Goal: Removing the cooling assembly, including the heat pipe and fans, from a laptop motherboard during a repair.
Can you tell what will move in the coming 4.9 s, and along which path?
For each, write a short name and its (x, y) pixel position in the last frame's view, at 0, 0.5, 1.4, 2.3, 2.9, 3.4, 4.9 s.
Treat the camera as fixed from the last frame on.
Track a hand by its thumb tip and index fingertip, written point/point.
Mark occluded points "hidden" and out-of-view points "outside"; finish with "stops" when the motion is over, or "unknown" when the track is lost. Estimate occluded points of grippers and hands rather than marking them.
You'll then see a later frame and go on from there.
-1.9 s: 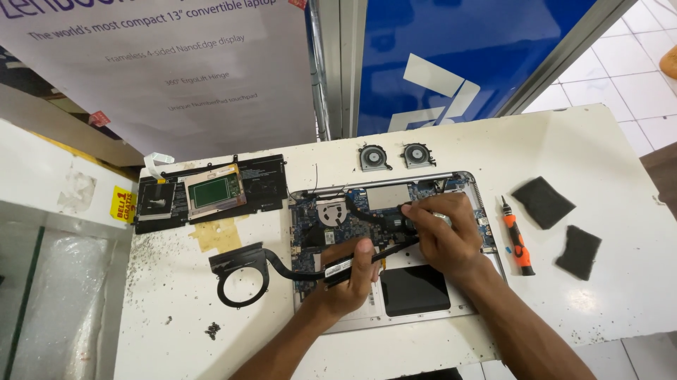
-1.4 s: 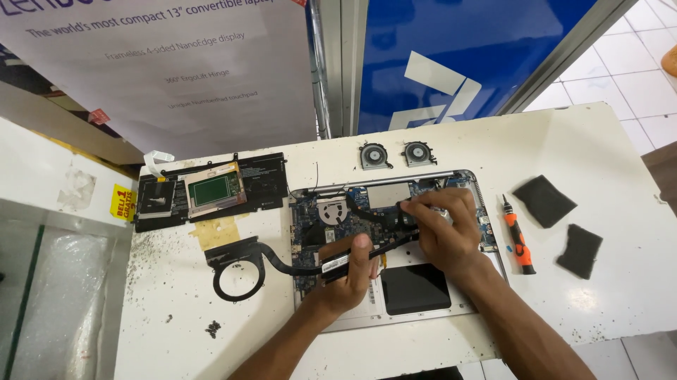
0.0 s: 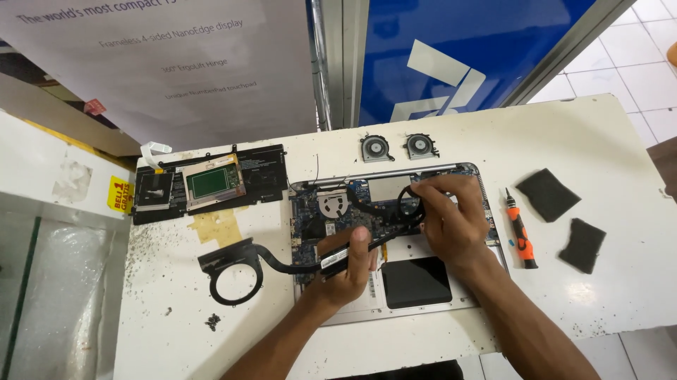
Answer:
copper heat pipe cooling assembly: (333, 262) (338, 264) (332, 267) (331, 260) (332, 262) (328, 262) (301, 198)
left hand: (364, 229)/(372, 267) (369, 233)/(376, 266) (362, 236)/(369, 268) (357, 228)/(367, 265) (359, 230)/(370, 267) (355, 232)/(365, 266) (244, 199)/(309, 186)
right hand: (428, 181)/(413, 188) (424, 181)/(420, 179) (427, 187)/(427, 181) (423, 186)/(414, 193) (405, 204)/(397, 213) (429, 180)/(423, 178) (391, 239)/(390, 247)

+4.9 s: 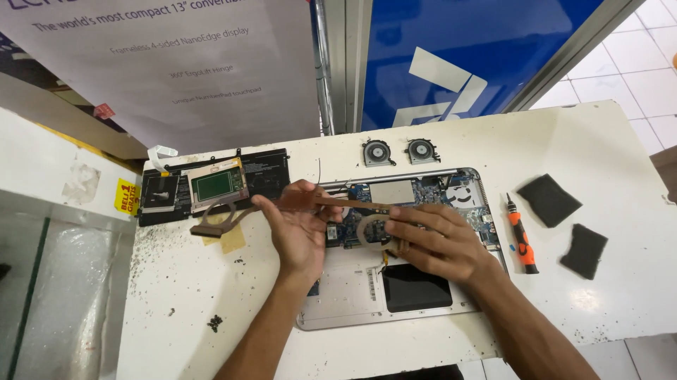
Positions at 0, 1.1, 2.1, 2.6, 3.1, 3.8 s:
copper heat pipe cooling assembly: (303, 201) (300, 233) (295, 240) (297, 241) (301, 245) (297, 240)
left hand: (247, 202)/(311, 189) (263, 227)/(331, 228) (261, 245)/(325, 241) (266, 247)/(326, 242) stops
right hand: (391, 241)/(389, 249) (333, 251)/(319, 252) (324, 259)/(311, 254) stops

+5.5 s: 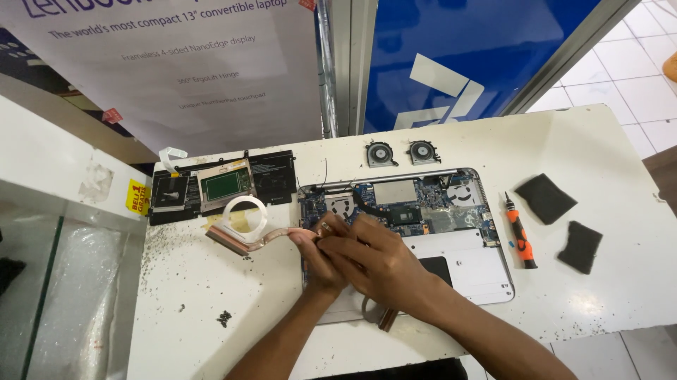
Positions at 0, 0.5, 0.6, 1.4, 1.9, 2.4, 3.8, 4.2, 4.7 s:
left hand: (287, 234)/(332, 244) (281, 230)/(338, 233) (280, 228)/(337, 233) (279, 229)/(338, 233) (271, 232)/(335, 233) (265, 227)/(327, 229) (269, 224)/(328, 227) (283, 224)/(336, 225) (263, 225)/(324, 227)
right hand: (329, 254)/(322, 246) (322, 238)/(314, 236) (323, 242)/(316, 240) (327, 241)/(320, 240) (327, 244)/(322, 244) (323, 243)/(320, 243) (328, 238)/(323, 235) (330, 234)/(325, 232) (326, 239)/(323, 236)

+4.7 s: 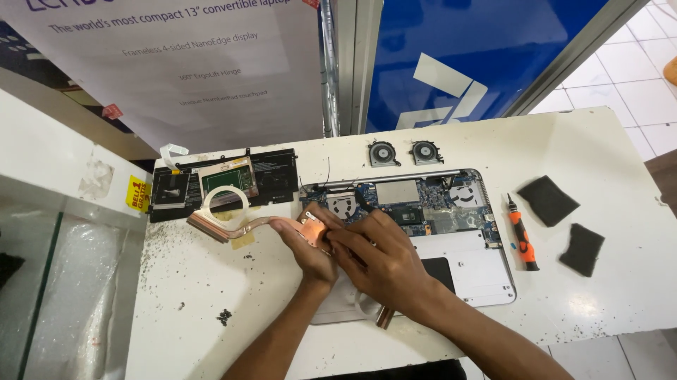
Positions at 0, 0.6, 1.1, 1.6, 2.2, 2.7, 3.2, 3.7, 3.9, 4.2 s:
left hand: (266, 223)/(328, 226) (279, 224)/(316, 192) (285, 226)/(293, 190) (272, 224)/(332, 221) (274, 222)/(336, 224) (275, 221)/(338, 222) (272, 222)/(338, 222) (269, 226)/(332, 223) (285, 223)/(336, 216) (279, 222)/(335, 213)

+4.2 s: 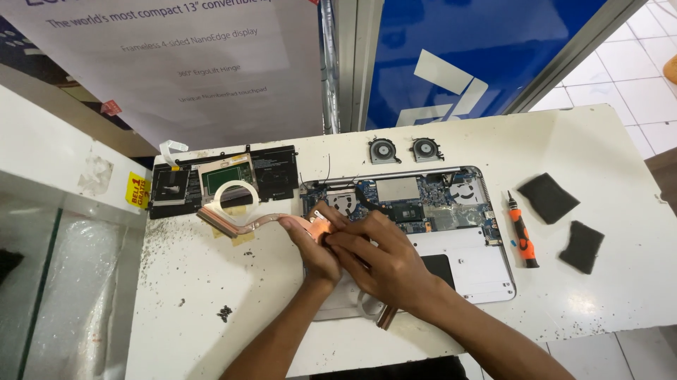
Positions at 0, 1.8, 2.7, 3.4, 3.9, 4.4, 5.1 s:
left hand: (279, 220)/(335, 211) (348, 217)/(347, 227) (295, 221)/(346, 228) (282, 222)/(336, 213) (262, 226)/(323, 210) (268, 227)/(299, 189) (261, 226)/(310, 201)
right hand: (333, 243)/(329, 243) (333, 234)/(327, 231) (333, 239)/(328, 237) (330, 246)/(326, 244) (342, 244)/(334, 242) stops

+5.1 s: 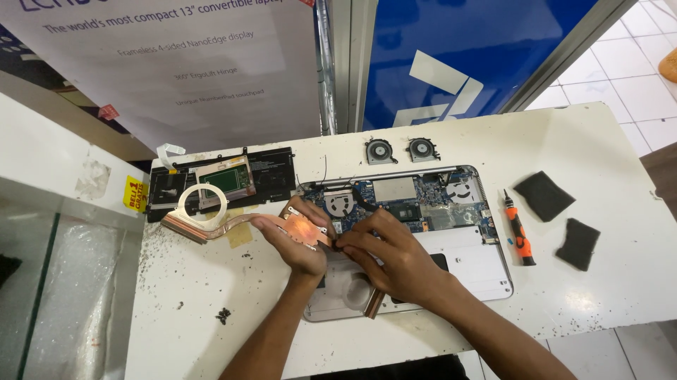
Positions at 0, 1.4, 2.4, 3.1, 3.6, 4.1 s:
copper heat pipe cooling assembly: (304, 229) (319, 232) (315, 230) (317, 227) (319, 228) (321, 231)
left hand: (258, 226)/(307, 201) (279, 225)/(344, 226) (269, 228)/(334, 227) (283, 221)/(337, 227) (297, 216)/(347, 227) (271, 222)/(334, 222)
right hand: (342, 244)/(335, 242) (340, 246)/(332, 242) (332, 253)/(328, 250) (332, 237)/(329, 235) (334, 236)/(330, 234) (343, 241)/(337, 237)

